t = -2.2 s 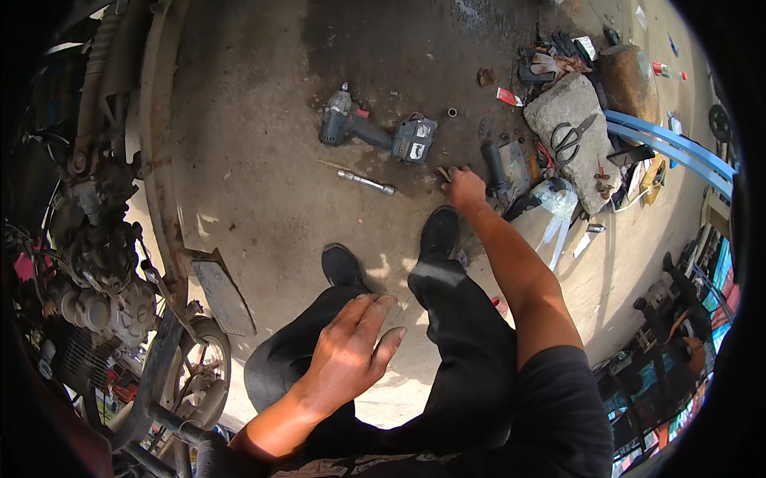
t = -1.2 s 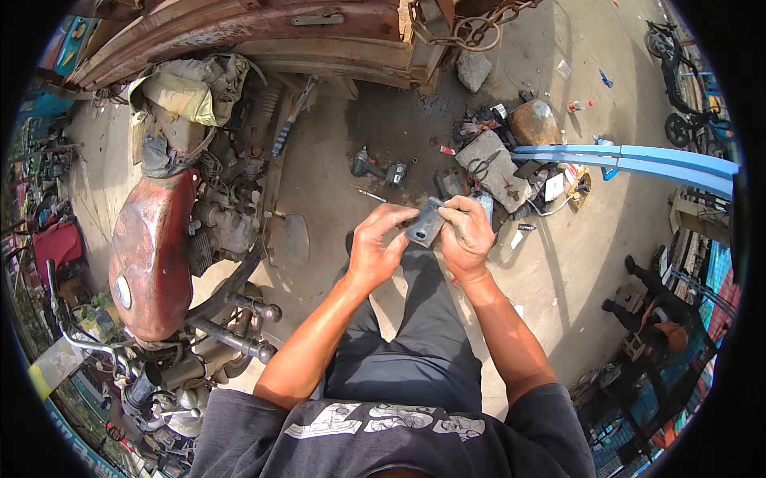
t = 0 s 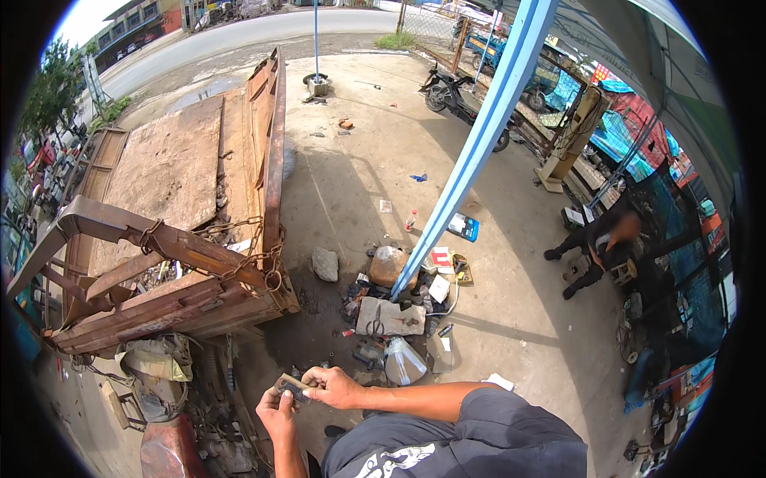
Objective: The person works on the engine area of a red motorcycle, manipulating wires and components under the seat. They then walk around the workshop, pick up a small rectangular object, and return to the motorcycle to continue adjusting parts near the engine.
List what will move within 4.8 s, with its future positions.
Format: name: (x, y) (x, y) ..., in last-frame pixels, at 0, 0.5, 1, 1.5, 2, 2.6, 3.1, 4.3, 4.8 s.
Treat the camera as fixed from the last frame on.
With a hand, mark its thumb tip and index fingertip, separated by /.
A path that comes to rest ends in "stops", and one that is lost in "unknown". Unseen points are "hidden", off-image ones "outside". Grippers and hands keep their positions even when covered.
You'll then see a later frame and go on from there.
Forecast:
small rectangular metal plate: (291, 387) (300, 386) (309, 390) (299, 398) (256, 406) (245, 441) (290, 474) outside hidden
left hand: (288, 392)/(288, 389) (300, 387)/(301, 385) (305, 394)/(307, 392) (294, 401)/(298, 401) (253, 410)/(256, 408) (240, 444)/(243, 440) outside outside unknown
right hand: (306, 392)/(304, 384) (316, 388)/(314, 382) (318, 391)/(317, 386) (306, 399)/(306, 395) (263, 408)/(264, 405) (251, 438)/(251, 435) (295, 472)/(294, 470) outside unknown

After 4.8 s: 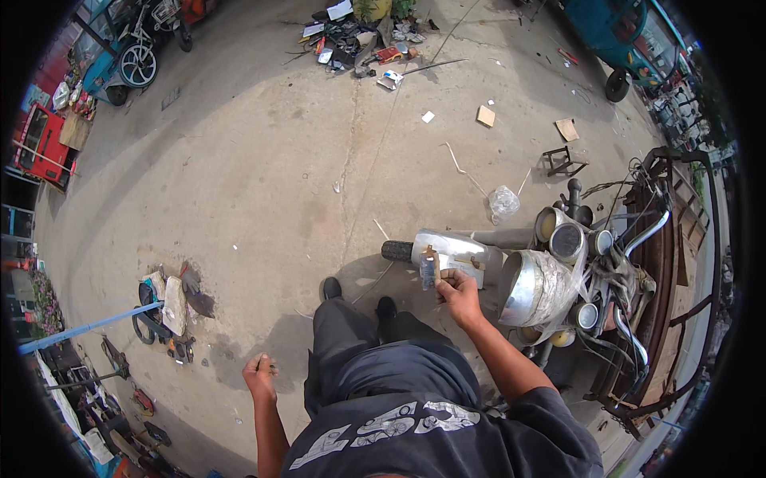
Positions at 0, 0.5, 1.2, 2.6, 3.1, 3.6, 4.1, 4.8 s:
small rectangular metal plate: (429, 269) (429, 218) (520, 157) (594, 205) (593, 213) (605, 222) (608, 232) (592, 224)
left hand: (264, 355)/(267, 355) (232, 168)/(232, 173) (371, 56)/(367, 62) (594, 100)/(590, 100) (635, 149)/(632, 149) (625, 157)/(623, 156) (615, 152)/(613, 151) (580, 169)/(579, 166)
right hand: (438, 283)/(438, 282) (433, 228)/(434, 229) (518, 164)/(519, 168) (593, 201)/(590, 210) (592, 207)/(589, 208) (605, 215)/(601, 222) (609, 225)/(605, 230) (591, 220)/(590, 223)

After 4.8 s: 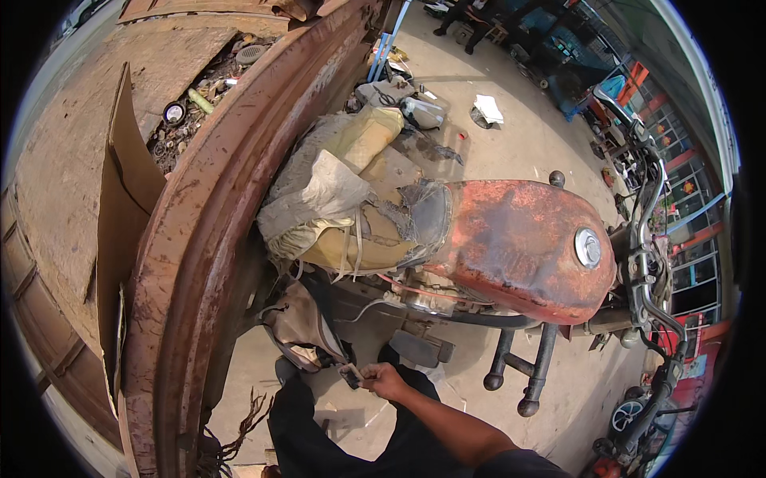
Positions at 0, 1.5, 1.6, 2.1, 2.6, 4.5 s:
small rectangular metal plate: (351, 376) (354, 327) (357, 319) (397, 303) (432, 316) (400, 278)
left hand: (285, 447)/(287, 450) (273, 379)/(275, 380) (265, 383)/(267, 384) (259, 411)/(262, 411) (260, 415)/(259, 412) (314, 199)/(330, 184)
right hand: (361, 384)/(361, 378) (360, 338)/(360, 334) (361, 332)/(362, 327) (394, 312)/(396, 309) (432, 323)/(433, 321) (395, 274)/(391, 277)

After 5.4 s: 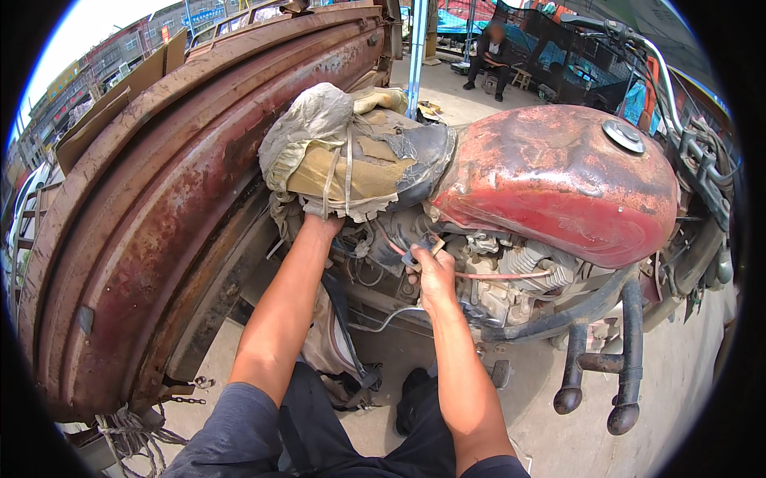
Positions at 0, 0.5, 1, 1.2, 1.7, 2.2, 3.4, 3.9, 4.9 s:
left hand: (315, 167)/(332, 155) (319, 167)/(329, 155) (314, 166)/(322, 155) (313, 168)/(319, 157) (312, 170)/(315, 160) unknown

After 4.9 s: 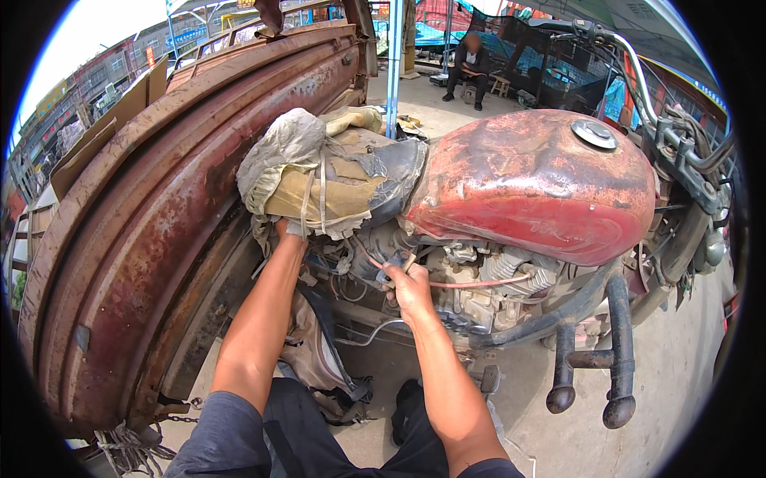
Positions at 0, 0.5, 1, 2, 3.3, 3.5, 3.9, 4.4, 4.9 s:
small rectangular metal plate: (396, 266) (395, 267) (397, 266) (396, 266) (378, 258) (381, 257) (389, 255) (396, 252) (413, 258)
left hand: (287, 196)/(290, 188) (287, 196)/(291, 188) (289, 199)/(293, 191) (311, 235)/(317, 231) (435, 380)/(441, 376) (446, 382)/(457, 379) (456, 386)/(464, 384) (455, 387)/(467, 381) (436, 377)/(445, 365)
right hand: (387, 263)/(386, 269) (386, 263)/(385, 268) (387, 263)/(387, 268) (386, 264)/(386, 268) (373, 269)/(375, 281) (376, 269)/(378, 280) (385, 269)/(384, 272) (390, 264)/(391, 274) (403, 264)/(404, 275)

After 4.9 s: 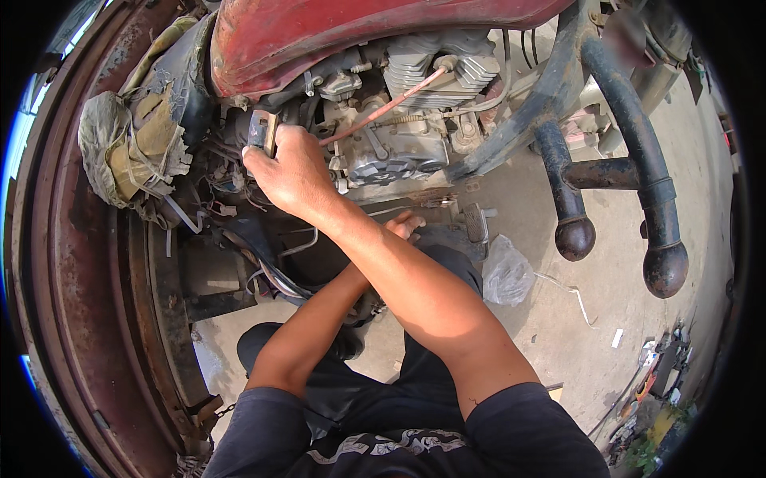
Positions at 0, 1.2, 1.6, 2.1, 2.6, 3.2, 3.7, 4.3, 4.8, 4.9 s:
small rectangular metal plate: (262, 134) (232, 138) (230, 146) (224, 140) (224, 142) (222, 144) stops
left hand: (414, 238)/(418, 221) (169, 138)/(181, 119) (157, 137)/(169, 117) (174, 129)/(183, 114) (176, 132)/(184, 118) (178, 131)/(189, 123) (188, 132)/(196, 125) (193, 136)/(199, 129) (193, 133)/(195, 126) (192, 132)/(194, 126)
right hand: (252, 149)/(266, 159) (215, 148)/(221, 113) (212, 156)/(219, 123) (207, 146)/(213, 107) (207, 150)/(212, 111) (206, 150)/(212, 108) (207, 151)/(214, 109) (204, 153)/(209, 111) (205, 153)/(205, 117) (204, 154)/(205, 117)

